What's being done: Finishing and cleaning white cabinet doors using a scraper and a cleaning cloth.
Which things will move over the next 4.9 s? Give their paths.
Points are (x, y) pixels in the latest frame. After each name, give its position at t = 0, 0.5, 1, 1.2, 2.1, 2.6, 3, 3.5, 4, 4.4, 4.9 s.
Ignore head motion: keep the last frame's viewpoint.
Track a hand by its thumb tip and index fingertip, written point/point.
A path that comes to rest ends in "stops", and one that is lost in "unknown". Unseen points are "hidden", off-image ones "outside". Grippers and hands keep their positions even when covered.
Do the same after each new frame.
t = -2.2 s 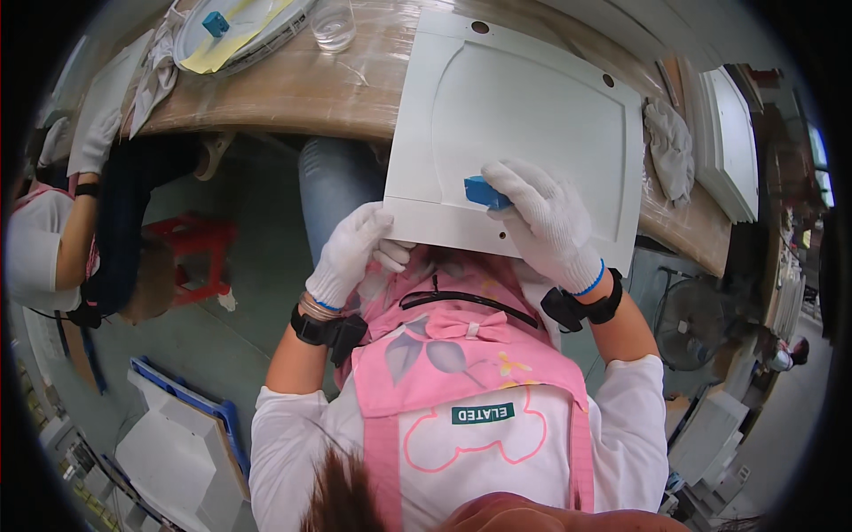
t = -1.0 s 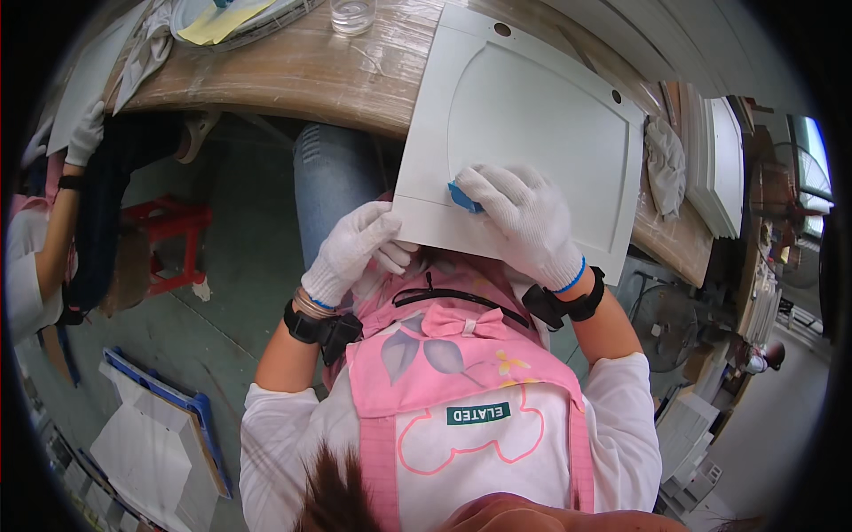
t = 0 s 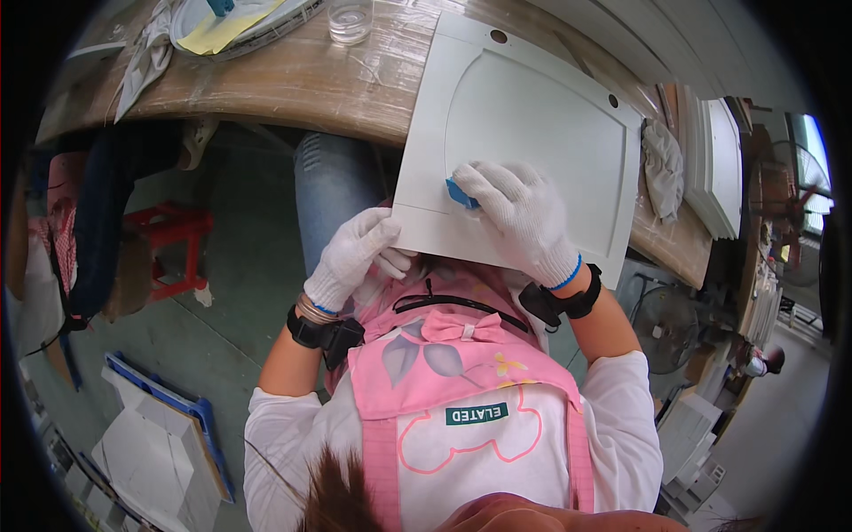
white cabinet door: (523, 149) (525, 150) (526, 149) (526, 150) (525, 148) (535, 150) (535, 150) (535, 150) (535, 150) (535, 150) (543, 171)
small blue block: (462, 193) (461, 172) (462, 169) (459, 168) (484, 175) (438, 146) (385, 88) outside outside stops
left hand: (391, 221)/(409, 225) (389, 216)/(408, 227) (391, 220)/(406, 223) (392, 220)/(408, 223) (382, 215)/(397, 216) (419, 181)/(407, 130) (393, 113)/(375, 95) outside outside (296, 147)/(298, 159) (354, 186)/(377, 193)
right hand: (486, 203)/(462, 169) (478, 189)/(465, 161) (483, 183)/(464, 154) (482, 179)/(460, 146) (495, 190)/(492, 156) (460, 139)/(414, 169) (449, 162)/(430, 177) (591, 182)/(558, 189) (638, 188)/(615, 182) (692, 171)/(697, 168) (647, 154)/(661, 139)

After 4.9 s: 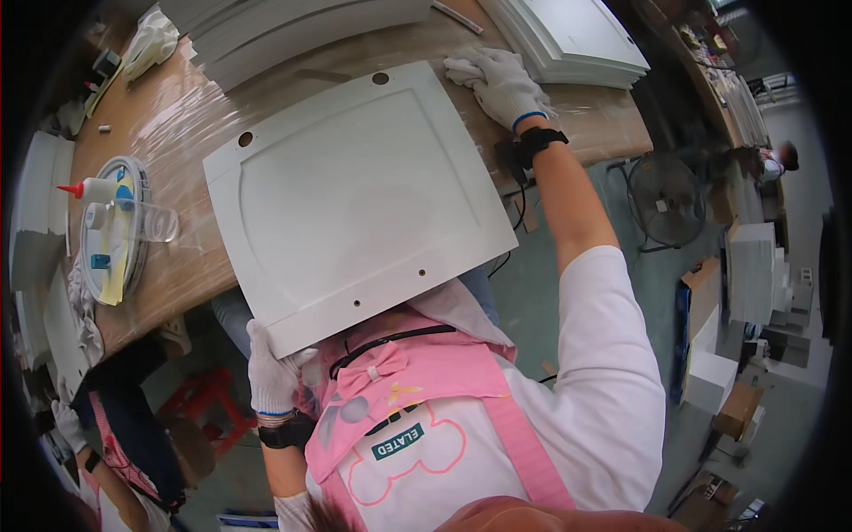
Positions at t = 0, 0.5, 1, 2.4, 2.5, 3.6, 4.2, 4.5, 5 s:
white cabinet door: (357, 206) (351, 206) (349, 212) (333, 209) (337, 205) (325, 208) (324, 208) (323, 210) (337, 211)
white cleaning cloth: (474, 72) (477, 201) (479, 217) (279, 213) (286, 211) (287, 144) (271, 149) (287, 139) (315, 168)
left hand: (248, 325)/(274, 312) (252, 312)/(272, 296) (251, 309)/(269, 292) (289, 315)/(308, 294) (284, 300)/(299, 276) (291, 300)/(296, 273) (291, 299)/(296, 274) (290, 298)/(298, 275) (289, 306)/(287, 274)
right hand: (467, 81)/(469, 55) (489, 223)/(478, 201) (497, 235)/(489, 216) (259, 204)/(241, 188) (253, 237)/(230, 227) (282, 154)/(269, 152) (271, 163)/(257, 164) (257, 126)/(255, 110) (291, 195)/(273, 171)

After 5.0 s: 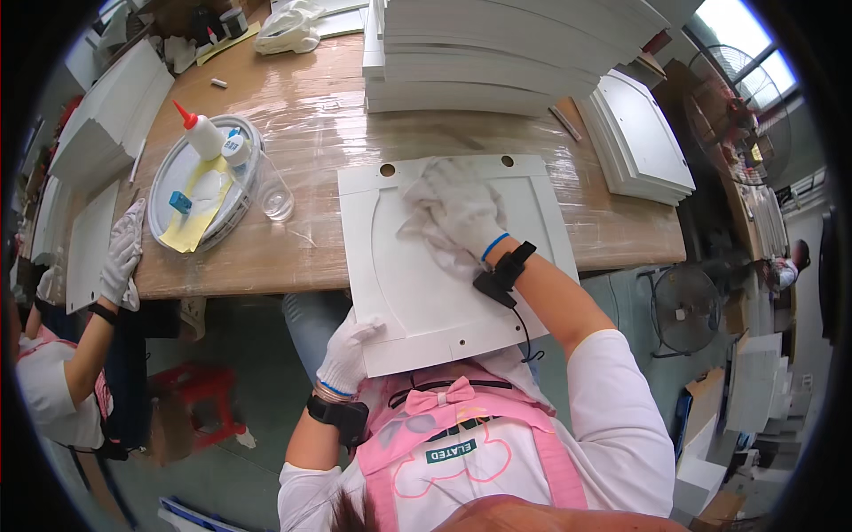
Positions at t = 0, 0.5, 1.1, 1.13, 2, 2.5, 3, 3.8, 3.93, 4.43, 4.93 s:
small blue block: (235, 159) (235, 159) (235, 159) (235, 159) (212, 167) (301, 287) (354, 279) (409, 149) (397, 152) (389, 160) (390, 160)
white cleaning cloth: (437, 213) (469, 321) (574, 182) (569, 178) (588, 190) stops
left hand: (375, 324)/(378, 296) (350, 302)/(376, 290) (304, 285)/(308, 277) (289, 275)/(293, 269) (220, 176)/(212, 186) (298, 288)/(322, 283) (337, 288)/(365, 289) (361, 325)/(369, 321) (368, 327)/(376, 325) (374, 331)/(382, 328) (374, 331)/(381, 328)
right hand: (415, 228)/(405, 201) (487, 340)/(469, 313) (553, 158)/(554, 139) (543, 155)/(544, 138) (525, 208)/(523, 188) (340, 307)/(320, 270) (360, 308)/(345, 277) (423, 156)/(413, 134) (412, 155)/(396, 136) (404, 160)/(388, 147) (403, 159)/(387, 147)

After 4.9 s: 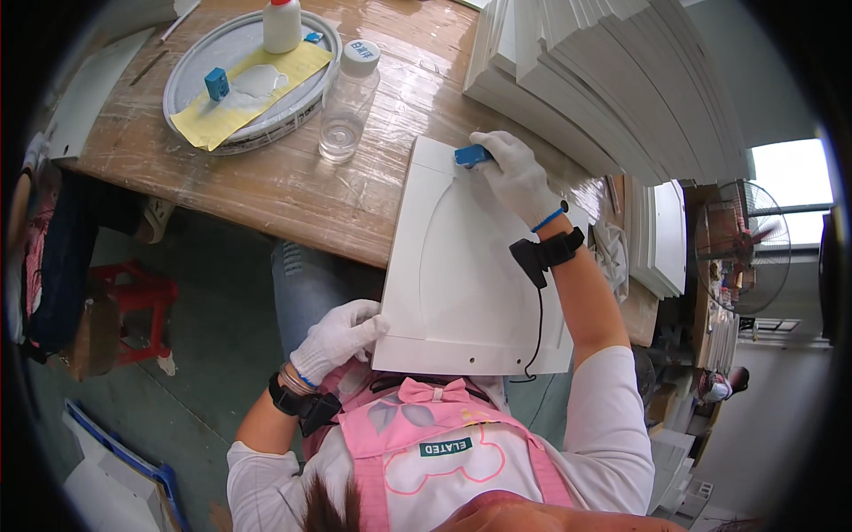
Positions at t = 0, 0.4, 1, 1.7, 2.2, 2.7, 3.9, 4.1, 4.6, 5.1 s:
small blue block: (471, 154) (469, 153) (470, 155) (471, 151) (473, 148) (471, 153) (321, 54) (314, 54) (310, 59) (310, 59)
left hand: (388, 321)/(385, 315) (388, 321)/(386, 316) (387, 320)/(386, 316) (387, 319)/(386, 317) (387, 319)/(385, 316) (386, 320)/(385, 315) (374, 325)/(384, 320) (369, 323)/(381, 320) (352, 310)/(373, 309) (355, 285)/(377, 286)
right hand: (484, 160)/(475, 140) (482, 159)/(474, 138) (483, 160)/(476, 141) (483, 160)/(478, 137) (483, 157)/(481, 135) (482, 160)/(479, 139) (335, 70)/(339, 47) (323, 70)/(327, 45) (526, 117)/(504, 113) (597, 333)/(586, 329)

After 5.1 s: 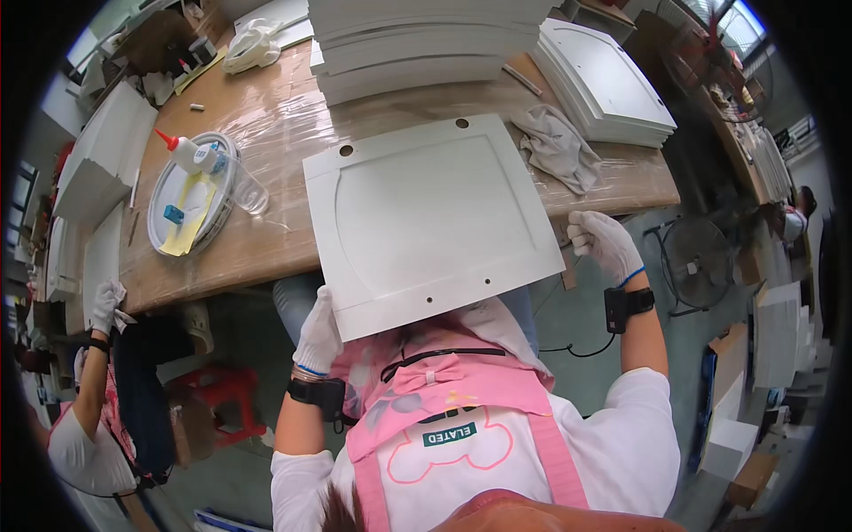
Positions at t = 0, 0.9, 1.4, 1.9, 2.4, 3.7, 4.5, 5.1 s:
white cabinet door: (429, 222) (573, 211) (623, 77) (605, 64) (611, 75) stops
white cleaning cloth: (558, 146) (558, 146) (558, 146) (558, 146) (558, 146) (547, 135) (563, 161) (401, 206)
white cabinet door: outside outside outside outside outside (435, 241) (434, 236) (432, 217)
left hand: (322, 289)/(348, 283) (370, 238)/(413, 238) (336, 263)/(362, 250) (319, 254)/(342, 239) (285, 292)/(308, 270) (337, 334)/(353, 316) (334, 319)/(347, 309) (355, 296)/(371, 284)
right hand: (581, 213)/(570, 217) (671, 270)/(646, 254) (662, 117)/(649, 112) (656, 60)/(659, 66) outside (552, 162)/(551, 141) (563, 123)/(559, 113) (368, 227)/(355, 192)

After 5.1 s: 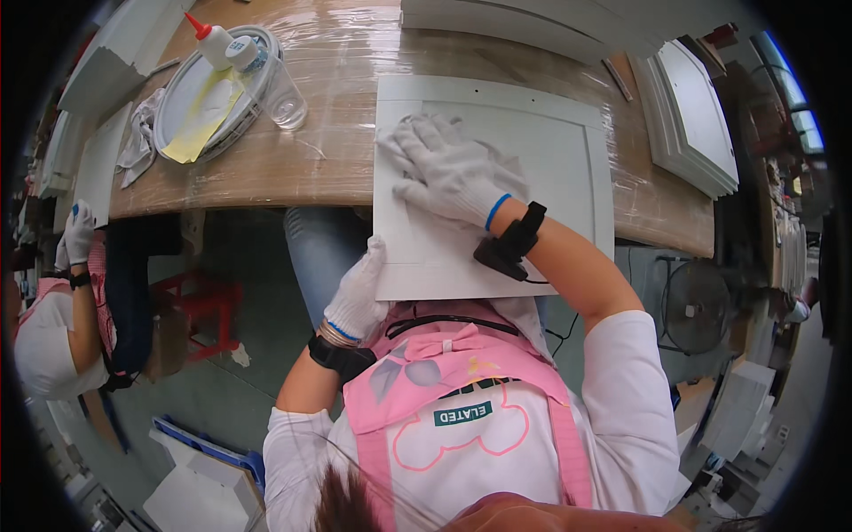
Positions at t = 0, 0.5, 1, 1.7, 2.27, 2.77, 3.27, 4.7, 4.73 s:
white cleaning cloth: (459, 162) (540, 176) (622, 257) (635, 149) stops
flat metal scraper blade: (499, 63) (499, 63) (499, 63) (499, 63) (494, 81) (488, 101) (481, 101) stops
left hand: (386, 253)/(403, 240) (382, 243)/(413, 242) (365, 246)/(389, 239) (369, 256)/(394, 251) (386, 264)/(399, 265) (379, 229)/(399, 233) stops
right hand: (418, 177)/(414, 133) (520, 154)/(532, 120) (621, 258)/(626, 233) (565, 90)/(572, 74) (496, 68)/(506, 71) (509, 110)/(505, 108) (498, 112)/(488, 93) stops

